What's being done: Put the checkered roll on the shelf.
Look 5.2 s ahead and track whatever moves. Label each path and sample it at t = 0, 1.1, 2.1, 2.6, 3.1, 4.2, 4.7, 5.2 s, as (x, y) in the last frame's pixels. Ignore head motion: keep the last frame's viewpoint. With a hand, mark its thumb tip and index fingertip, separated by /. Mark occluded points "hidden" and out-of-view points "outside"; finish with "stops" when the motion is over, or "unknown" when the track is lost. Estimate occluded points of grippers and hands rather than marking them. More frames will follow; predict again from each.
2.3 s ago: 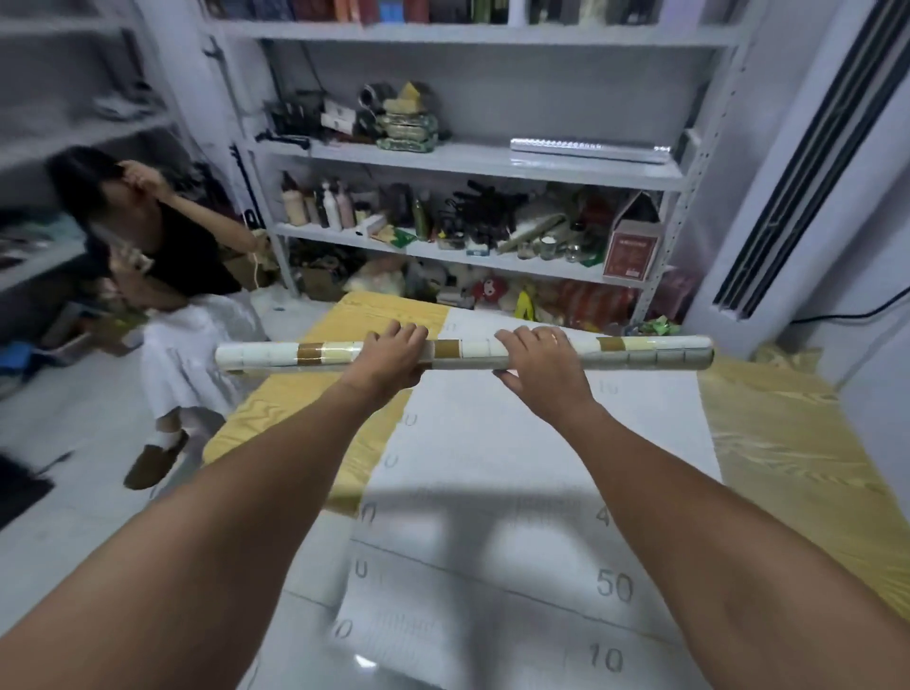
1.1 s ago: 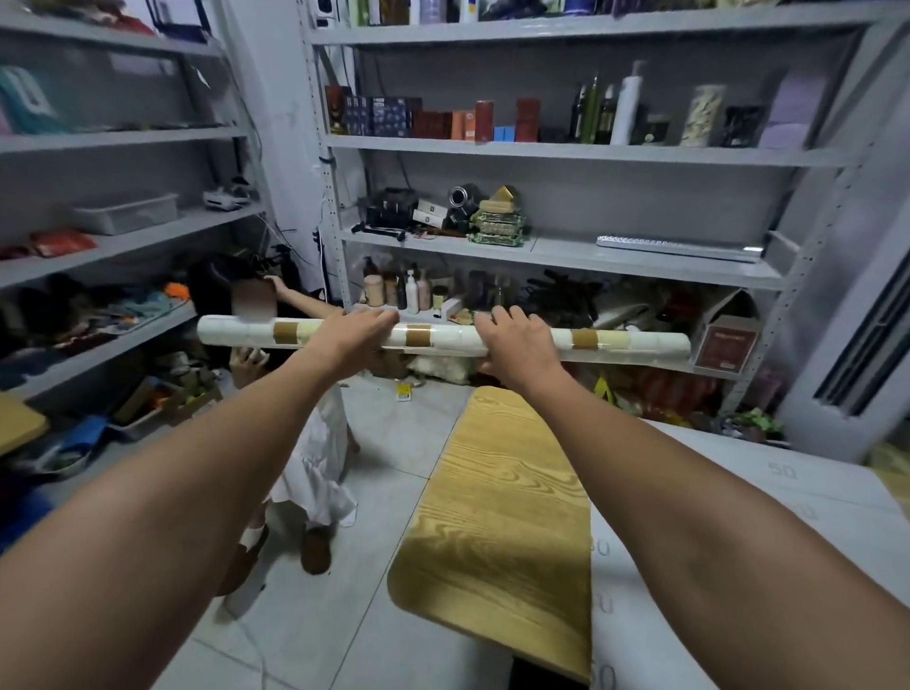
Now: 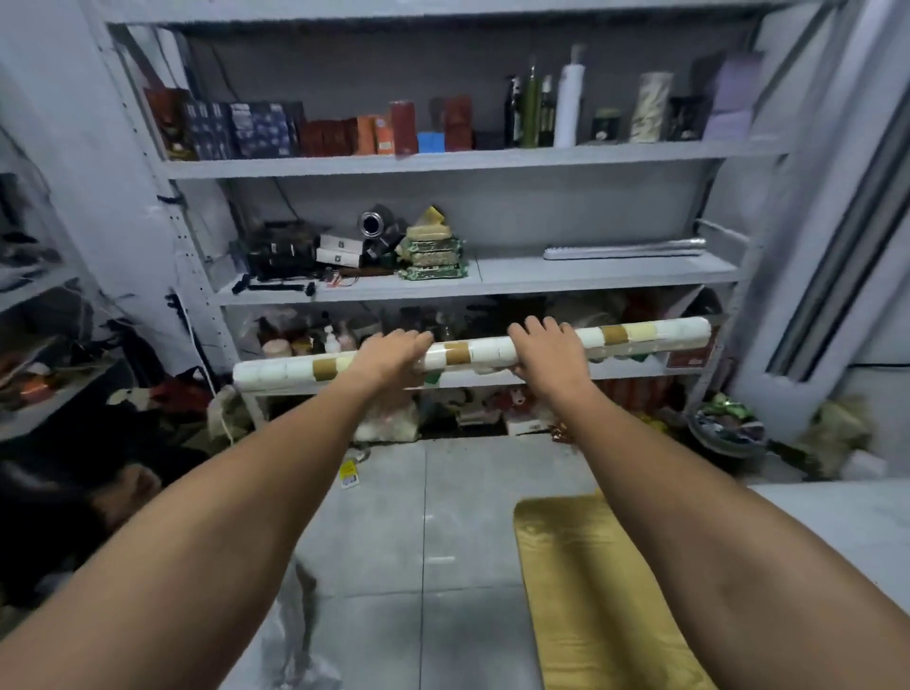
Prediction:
checkered cream and brown roll: (472, 353) (472, 250) (565, 233) (622, 227) (635, 235) (652, 243) (641, 242) (642, 239)
left hand: (427, 370)/(425, 346) (459, 269)/(461, 256) (553, 252)/(556, 243) (600, 248)/(603, 235) (606, 253)/(607, 243) (619, 255)/(618, 244) (611, 253)/(611, 239) (613, 252)/(611, 238)
right hand: (517, 363)/(516, 335) (515, 276)/(519, 257) (590, 259)/(598, 248) (638, 247)/(643, 235) (646, 254)/(650, 244) (653, 255)/(654, 239) (644, 257)/(643, 242) (641, 255)/(642, 240)

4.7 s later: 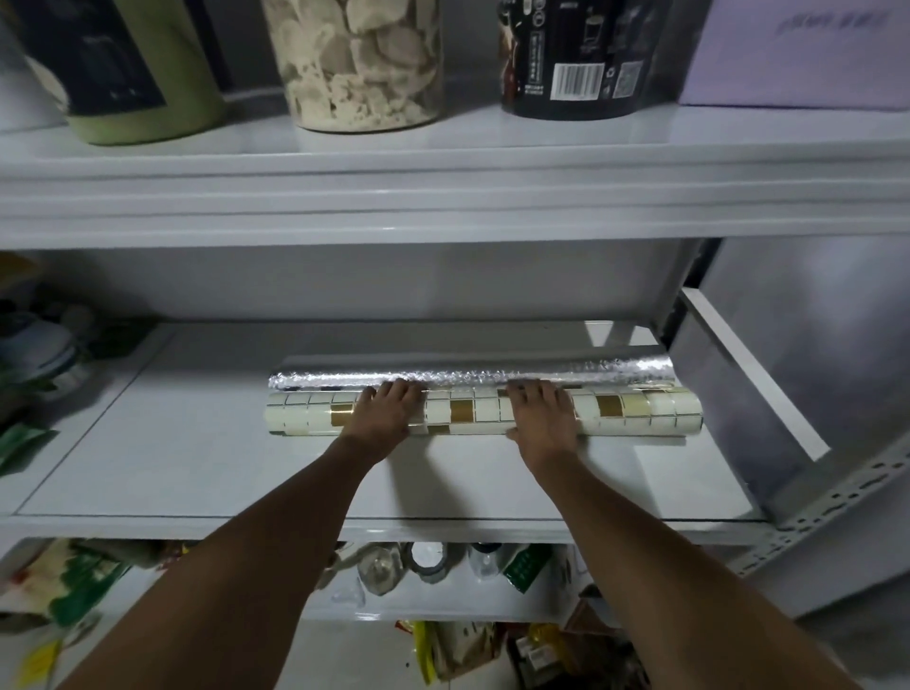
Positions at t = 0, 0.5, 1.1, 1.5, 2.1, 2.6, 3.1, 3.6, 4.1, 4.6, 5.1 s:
checkered cream and brown roll: (481, 413) (480, 412) (477, 422) (474, 426) (460, 439) (478, 476) stops
left hand: (411, 422)/(422, 375) (413, 422)/(418, 375) (416, 430)/(424, 387) (415, 433)/(428, 388) (445, 414)/(460, 366) (634, 494)/(693, 438) unknown
right hand: (508, 428)/(514, 382) (493, 430)/(507, 379) (483, 428)/(498, 380) (482, 434)/(496, 386) (505, 412)/(523, 370) (730, 536)/(790, 489) unknown

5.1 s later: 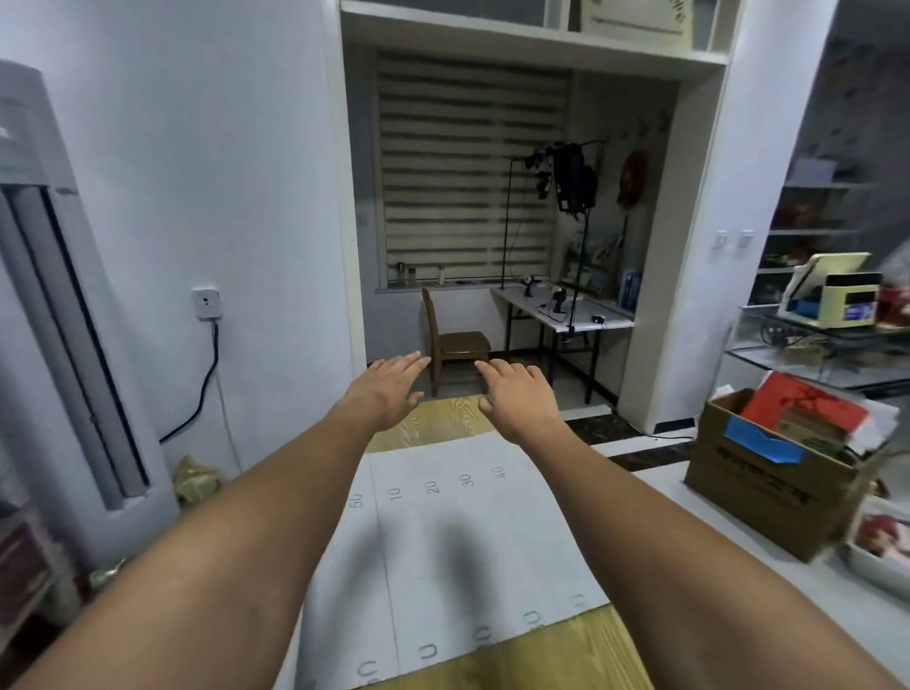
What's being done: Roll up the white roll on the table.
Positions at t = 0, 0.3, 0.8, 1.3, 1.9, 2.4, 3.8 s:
white roll with numbered grid backing: (448, 548) (448, 548) (448, 548) (448, 548) (448, 548) (448, 548) (446, 611)
left hand: (421, 390)/(428, 351) (471, 381)/(474, 346) (533, 392)/(527, 361) (598, 405)/(584, 380) (564, 406)/(547, 385) (553, 412)/(533, 397) (519, 531)/(492, 531)
right hand: (483, 388)/(479, 354) (552, 378)/(549, 344) (609, 379)/(600, 356) (646, 386)/(630, 364) (612, 397)/(596, 380) (583, 398)/(563, 384) (508, 505)/(487, 508)

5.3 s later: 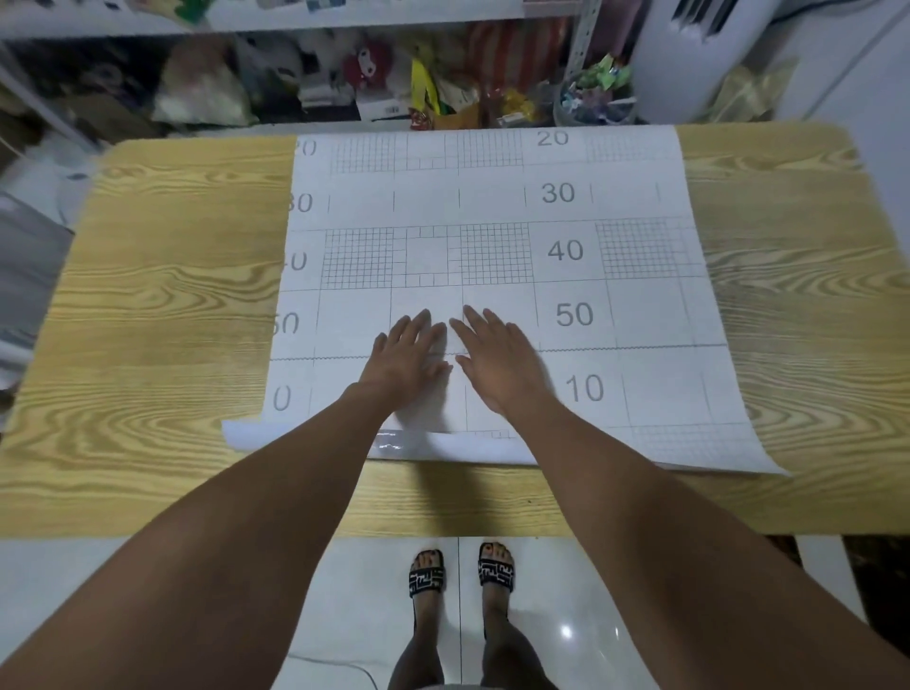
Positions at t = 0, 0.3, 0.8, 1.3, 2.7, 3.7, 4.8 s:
white roll with numbered grid backing: (483, 299) (481, 296) (487, 278) (490, 291) (485, 282) (480, 278) (477, 282)
left hand: (443, 358)/(437, 319) (450, 343)/(445, 312) (467, 383)/(447, 323) (431, 359)/(429, 326) (429, 356)/(436, 353) (423, 340)/(428, 343) (434, 342)/(438, 339)
right hand: (459, 352)/(457, 314) (466, 360)/(461, 317) (470, 332)/(464, 297) (464, 405)/(474, 370) (489, 369)/(495, 359) (477, 363)/(492, 336) (487, 363)/(487, 329)

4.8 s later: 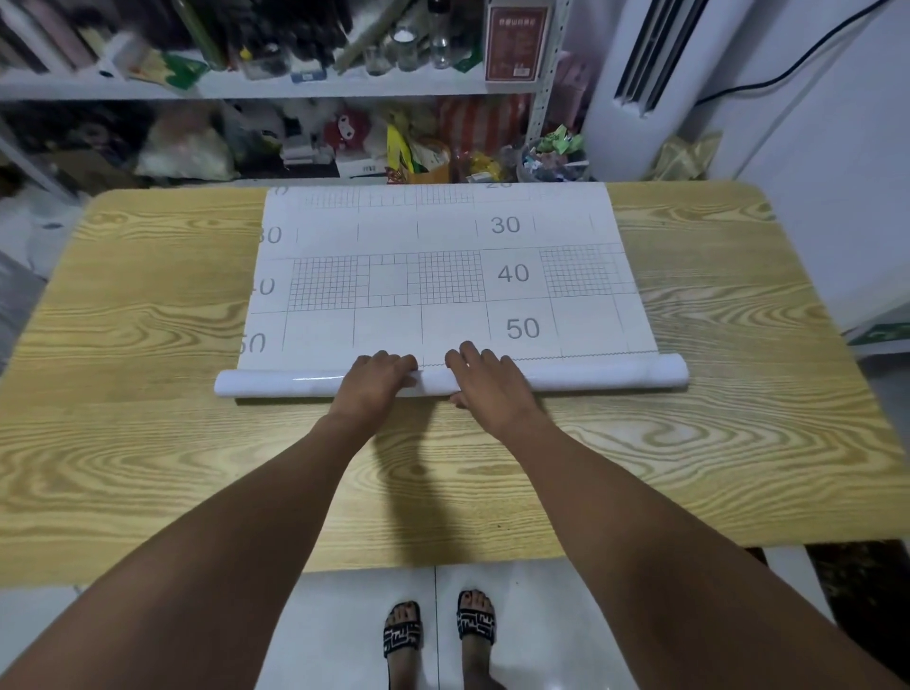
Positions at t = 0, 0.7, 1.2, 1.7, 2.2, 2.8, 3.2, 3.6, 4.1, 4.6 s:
white roll with numbered grid backing: (445, 316) (447, 314) (454, 311) (449, 308) (441, 303) (441, 303) (439, 299) (438, 298) (439, 300) (441, 306)
left hand: (404, 371)/(408, 369) (406, 380)/(414, 357) (405, 370)/(413, 362) (405, 371)/(416, 343) (396, 354)/(406, 340) (386, 397)/(399, 374) (398, 351)/(411, 341) (397, 363)/(408, 338) (403, 356)/(410, 342) (386, 408)/(406, 374)
right hand: (455, 391)/(455, 358) (453, 377)/(450, 366) (454, 379)/(454, 351) (462, 364)/(455, 357) (454, 366)/(458, 341) (457, 357)/(450, 351) (455, 369)/(455, 330) (462, 353)/(457, 349) (456, 366)/(457, 340) (469, 360)/(473, 343)

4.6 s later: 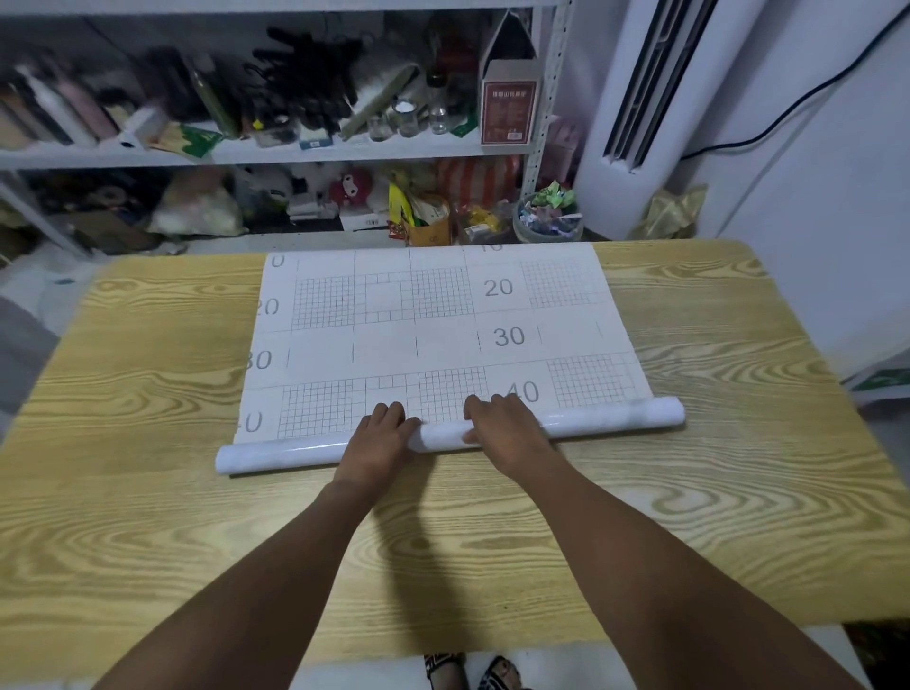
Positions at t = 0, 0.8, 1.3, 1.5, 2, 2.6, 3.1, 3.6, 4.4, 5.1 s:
left hand: (387, 475)/(408, 439) (392, 476)/(409, 438) (404, 451)/(405, 440) (396, 474)/(405, 436) (406, 415)/(407, 403) (382, 460)/(400, 422) (405, 416)/(414, 403) (395, 431)/(414, 405) (412, 436)/(406, 405) (388, 422)/(406, 399)

